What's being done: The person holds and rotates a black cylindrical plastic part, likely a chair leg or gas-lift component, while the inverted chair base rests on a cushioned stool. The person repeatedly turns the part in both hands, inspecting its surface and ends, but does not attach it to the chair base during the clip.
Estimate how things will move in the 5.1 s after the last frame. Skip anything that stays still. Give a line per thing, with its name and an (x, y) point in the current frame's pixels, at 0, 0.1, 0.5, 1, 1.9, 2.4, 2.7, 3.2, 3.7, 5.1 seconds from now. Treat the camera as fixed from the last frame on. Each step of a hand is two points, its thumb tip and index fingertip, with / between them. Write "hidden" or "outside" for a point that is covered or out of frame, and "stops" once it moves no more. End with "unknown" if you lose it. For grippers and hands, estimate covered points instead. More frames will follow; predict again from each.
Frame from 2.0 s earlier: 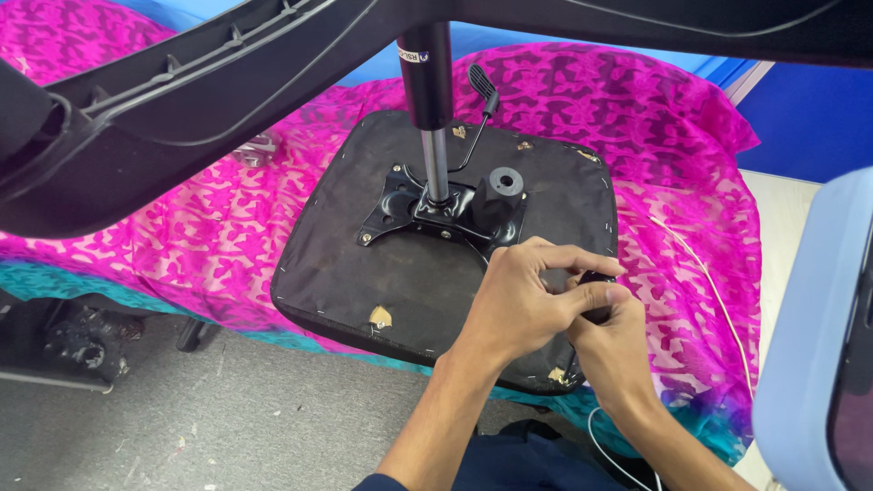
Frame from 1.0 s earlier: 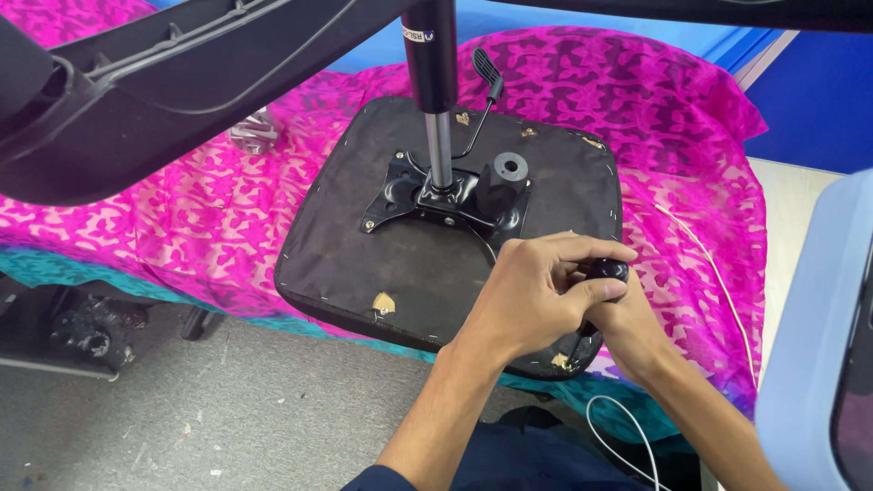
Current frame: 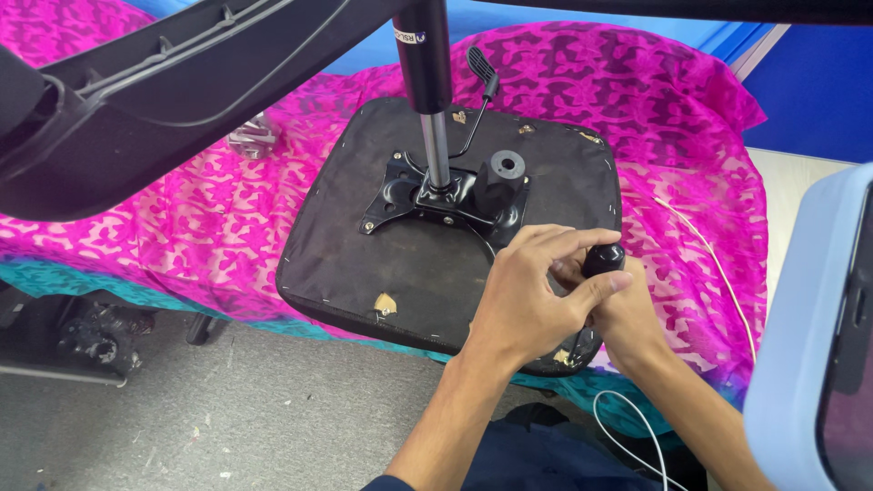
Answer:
left hand: (629, 287)/(613, 236) (639, 287)/(617, 236) (632, 269)/(622, 224) (643, 270)/(657, 235) (654, 263)/(650, 229) (649, 290)/(644, 248) (638, 276)/(630, 241) (627, 272)/(621, 234) (631, 261)/(653, 219) (636, 298)/(626, 246)
right hand: (565, 269)/(562, 271) (568, 267)/(565, 269) (572, 273)/(560, 266) (586, 273)/(580, 263) (581, 285)/(572, 263) (577, 271)/(568, 261) (561, 278)/(565, 286) (555, 282)/(569, 289) (565, 285)/(568, 282) (557, 290)/(562, 303)

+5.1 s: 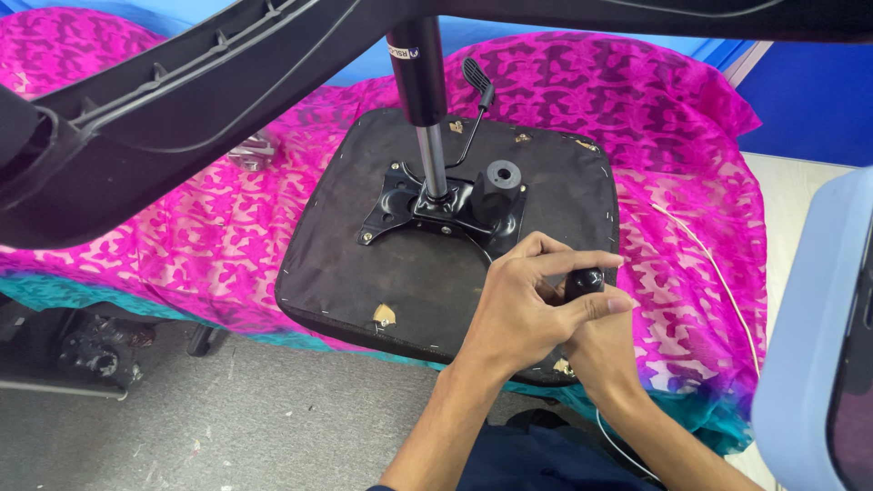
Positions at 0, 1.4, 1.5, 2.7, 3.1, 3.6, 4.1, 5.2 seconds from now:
black-handled screwdriver: (582, 293) (481, 298) (478, 294) (498, 235) (506, 204) (488, 183) (497, 187) (481, 188)
left hand: (627, 308)/(617, 257) (496, 317)/(484, 268) (488, 314)/(477, 265) (502, 243)/(490, 200) (510, 215)/(497, 170) (498, 194)/(486, 161) (506, 200)/(496, 161) (489, 193)/(473, 159)
right hand: (552, 300)/(558, 313) (482, 342)/(478, 310) (480, 340)/(477, 315) (496, 287)/(497, 271) (501, 269)/(500, 259) (529, 278)/(527, 256) (509, 281)/(513, 262) (509, 285)/(516, 262)

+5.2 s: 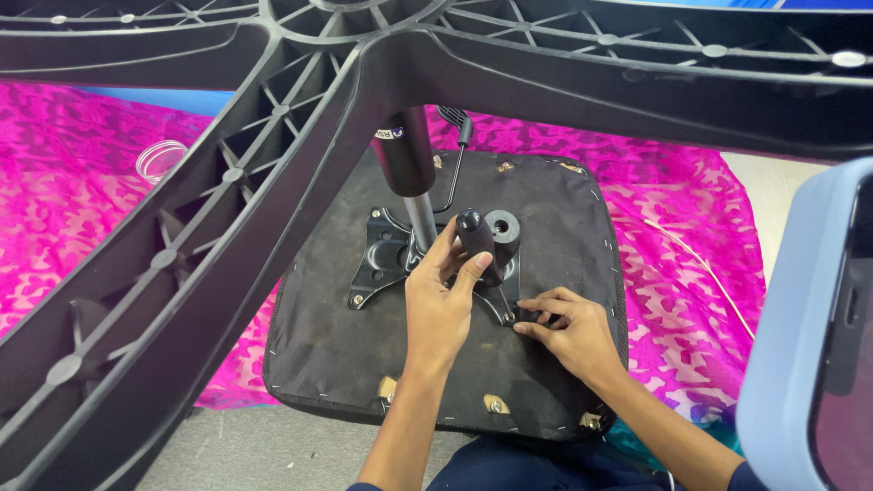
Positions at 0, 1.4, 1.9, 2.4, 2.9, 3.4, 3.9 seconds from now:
black-handled screwdriver: (479, 247) (502, 249) (503, 249) (508, 261) (521, 260) stops
left hand: (490, 255)/(464, 214) (511, 260)/(496, 215) (512, 259)/(496, 213) (549, 268)/(524, 232) (550, 276)/(532, 224) (542, 264)/(525, 227) (561, 266)/(541, 231)
right hand: (517, 331)/(520, 304) (519, 331)/(523, 304) (512, 324)/(516, 303) (511, 318)/(514, 308) (518, 295)/(516, 285) (501, 297)/(499, 276) (509, 281)/(513, 267)

